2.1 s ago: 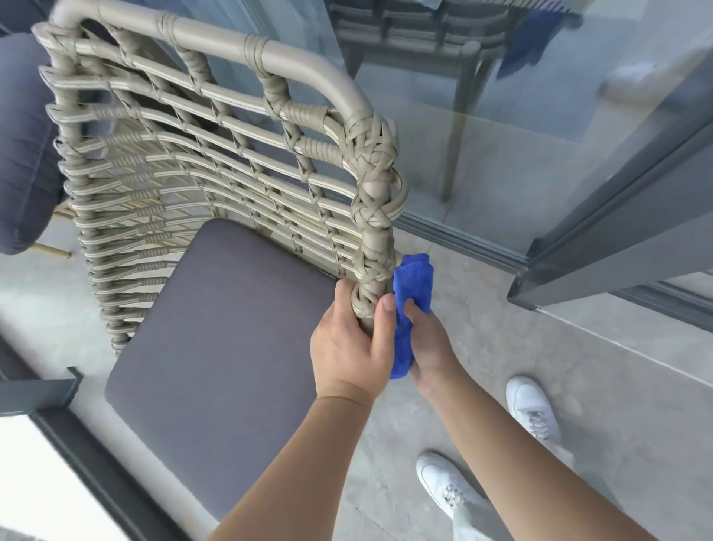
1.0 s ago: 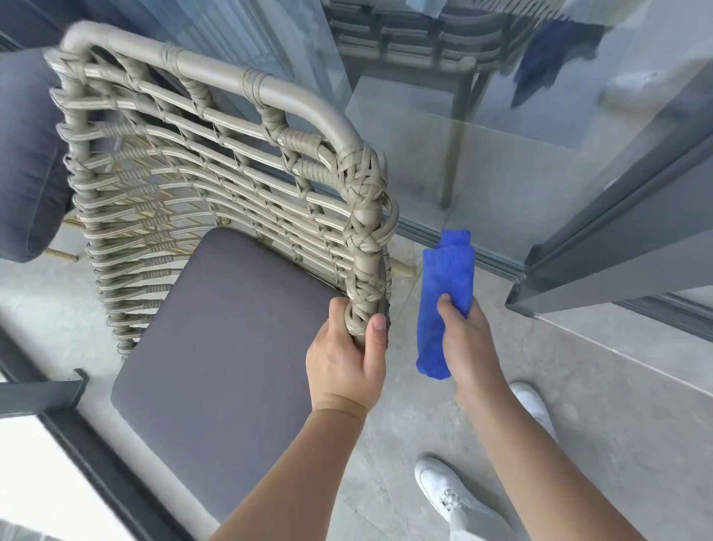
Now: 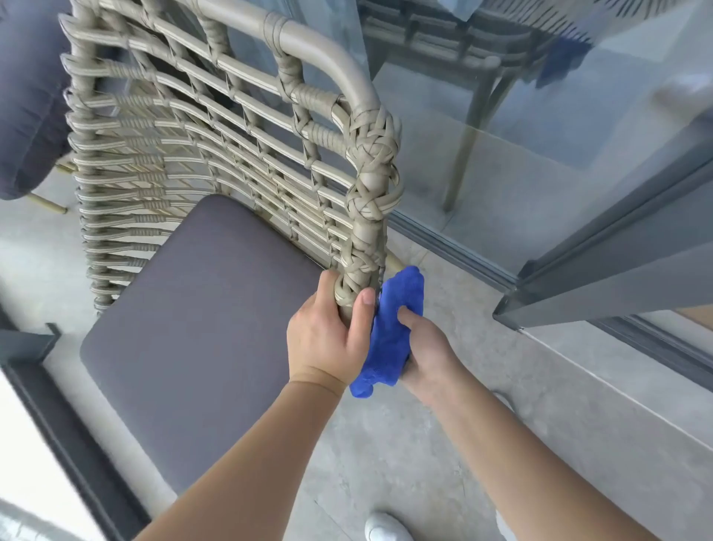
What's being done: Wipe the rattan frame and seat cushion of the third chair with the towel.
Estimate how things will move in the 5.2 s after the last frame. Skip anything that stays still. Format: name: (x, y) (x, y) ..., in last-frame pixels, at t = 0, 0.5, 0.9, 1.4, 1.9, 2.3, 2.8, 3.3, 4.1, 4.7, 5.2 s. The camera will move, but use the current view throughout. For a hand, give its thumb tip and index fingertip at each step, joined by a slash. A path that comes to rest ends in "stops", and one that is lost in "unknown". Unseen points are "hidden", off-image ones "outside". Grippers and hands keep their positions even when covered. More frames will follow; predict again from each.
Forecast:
blue microfiber towel: (390, 327) (420, 255) (419, 334) (365, 370) (385, 351) (405, 305) (416, 369) (353, 399) (389, 351) (396, 404) (326, 434)
left hand: (361, 290)/(346, 299) (343, 335)/(351, 344) (325, 379)/(312, 405) (325, 375)/(315, 401) (324, 374)/(316, 400) (325, 376)/(317, 402) (327, 375)/(316, 403) (326, 376)/(318, 401) (323, 375)/(318, 402) (326, 374)/(330, 396) (279, 429)/(294, 430)
right hand: (400, 318)/(380, 320) (424, 222)/(408, 222) (427, 317)/(423, 314) (366, 350)/(347, 349) (404, 326)/(376, 327) (411, 283)/(380, 278) (425, 352)/(416, 346) (360, 381)/(339, 376) (399, 334)/(366, 324) (407, 392)/(393, 379) (330, 420)/(312, 412)

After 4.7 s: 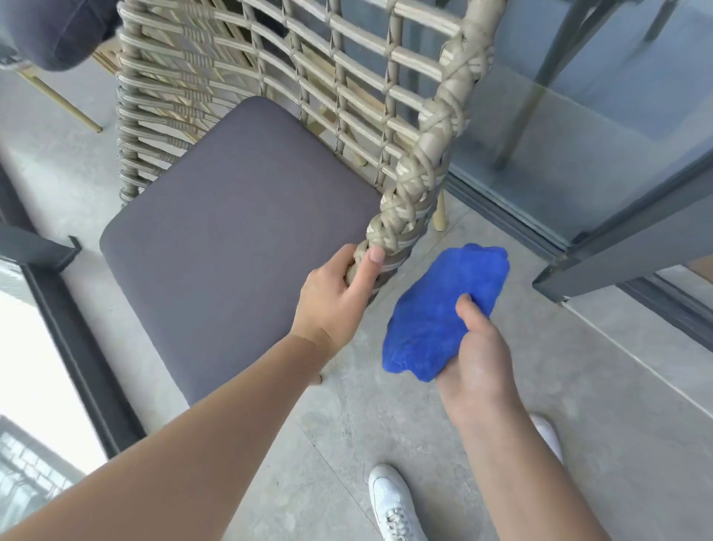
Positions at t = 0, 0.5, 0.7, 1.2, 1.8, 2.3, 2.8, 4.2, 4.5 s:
blue microfiber towel: (439, 309) (341, 356) (345, 358) (371, 338) (440, 282) (370, 350) (341, 355) (399, 336) (319, 404)
left hand: (372, 248)/(367, 286) (296, 329)/(310, 340) (296, 332)/(313, 343) (293, 330)/(312, 340) (295, 331)/(315, 340) (298, 332)/(305, 348) (298, 333)/(304, 348) (282, 330)/(291, 347) (265, 346)/(279, 363)
right hand: (457, 294)/(438, 283) (350, 339)/(328, 333) (353, 338)/(328, 327) (395, 311)/(364, 312) (475, 254)/(436, 240) (383, 330)/(372, 339) (349, 328)/(333, 331) (413, 317)/(393, 311) (337, 380)/(313, 380)

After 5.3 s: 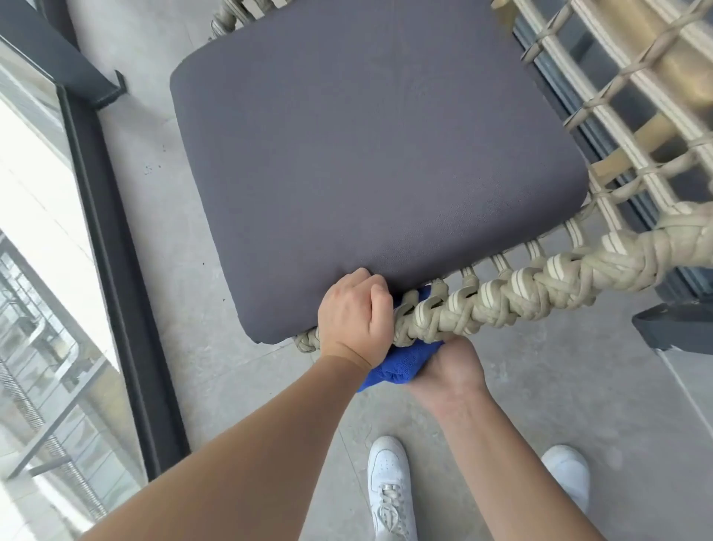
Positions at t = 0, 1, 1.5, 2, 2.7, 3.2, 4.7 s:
blue microfiber towel: (403, 355) (589, 336) (579, 285) (689, 285) outside hidden hidden
left hand: (370, 284)/(374, 311) (411, 280)/(402, 308) (655, 172)/(628, 214) (638, 179)/(610, 218) (643, 164)/(625, 215) unknown
right hand: (418, 313)/(400, 304) (659, 304)/(602, 288) (533, 290)/(531, 282) outside/(710, 238) unknown

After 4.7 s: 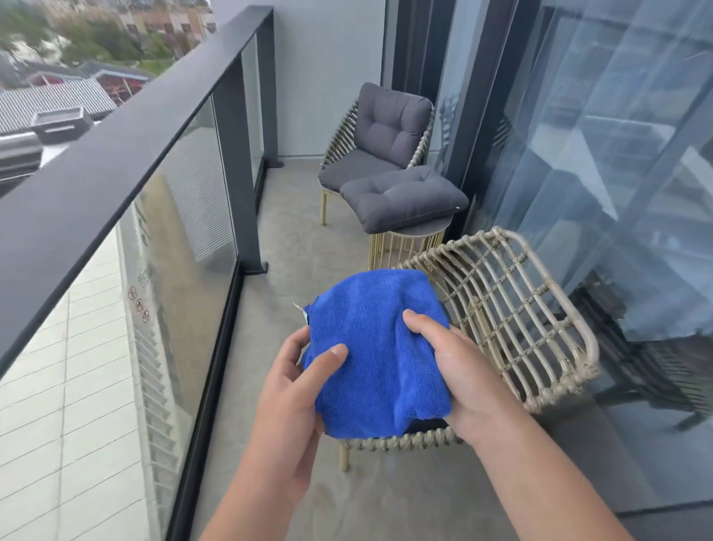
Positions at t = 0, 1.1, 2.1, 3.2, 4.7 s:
blue microfiber towel: (375, 352) (404, 336) (361, 247) (401, 63) (424, 81)
left hand: (346, 356)/(341, 328) (372, 337)/(362, 300) (320, 236)/(335, 207) (383, 36)/(393, 34) (415, 65)/(428, 74)
right hand: (402, 312)/(384, 317) (433, 282)/(400, 288) (405, 203)/(376, 204) (429, 53)/(419, 54) (443, 69)/(443, 72)

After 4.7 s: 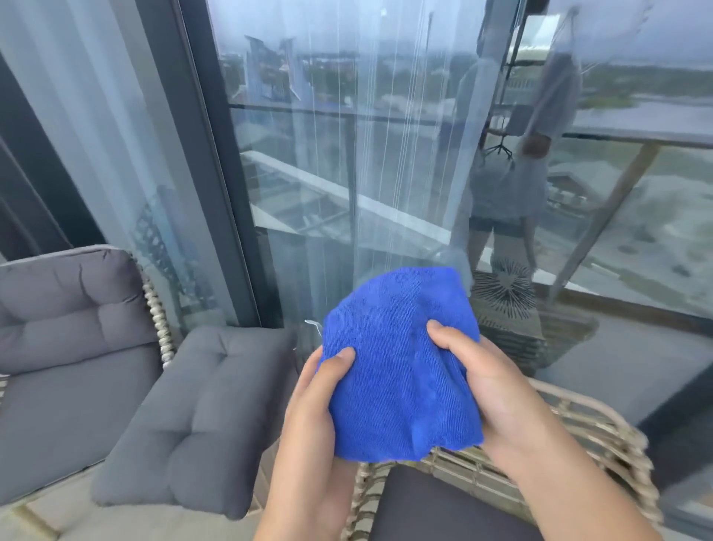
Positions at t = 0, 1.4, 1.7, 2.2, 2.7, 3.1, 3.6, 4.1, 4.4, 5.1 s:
blue microfiber towel: (401, 365) (324, 353) (344, 382) (375, 429) (353, 436) (341, 424) (363, 450) (353, 466) (336, 470) (351, 451)
left hand: (360, 352)/(372, 337) (287, 377)/(287, 373) (332, 445)/(331, 440) (362, 468)/(362, 458) (362, 468)/(359, 462) (360, 469)/(354, 466) (354, 485)/(348, 472) (354, 485)/(350, 481) (350, 488)/(342, 497) (341, 496)/(339, 499)
right hand: (424, 325)/(405, 321) (326, 352)/(322, 347) (359, 375)/(353, 380) (386, 421)/(388, 421) (369, 417)/(371, 424) (358, 404)/(355, 413) (374, 445)/(381, 447) (364, 445)/(370, 451) (351, 453)/(353, 459) (359, 444)/(363, 447)

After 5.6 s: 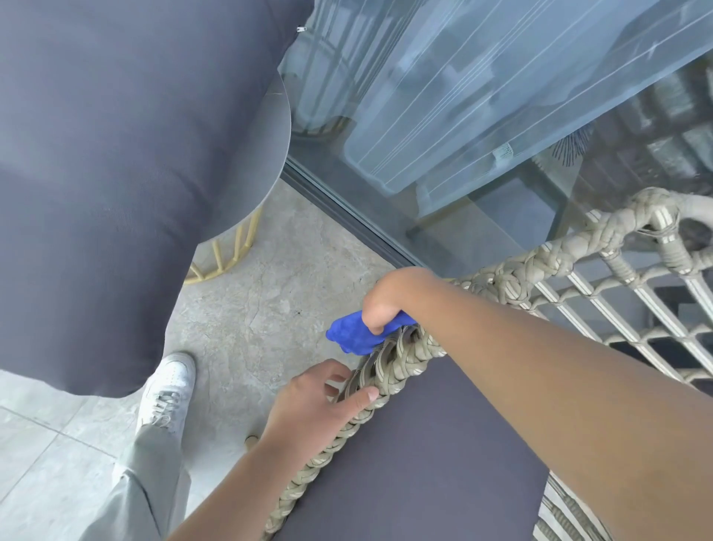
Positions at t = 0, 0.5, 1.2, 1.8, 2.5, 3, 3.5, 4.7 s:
blue microfiber towel: (363, 331) (336, 369) (359, 322) (333, 370) (313, 378) (341, 372) (320, 389) (288, 449)
left hand: (377, 388)/(354, 378) (342, 381)/(300, 334) (317, 343)/(313, 323) (299, 377)/(308, 361) (275, 384)/(293, 385) (324, 424)/(306, 402) (327, 443)/(306, 425) (237, 448)/(249, 449)
right hand: (380, 324)/(393, 325) (375, 361)/(384, 365) (385, 320)/(391, 325) (359, 354)/(367, 362) (345, 351)/(337, 362) (354, 375)/(369, 361) (317, 404)/(352, 379) (303, 436)/(307, 426)

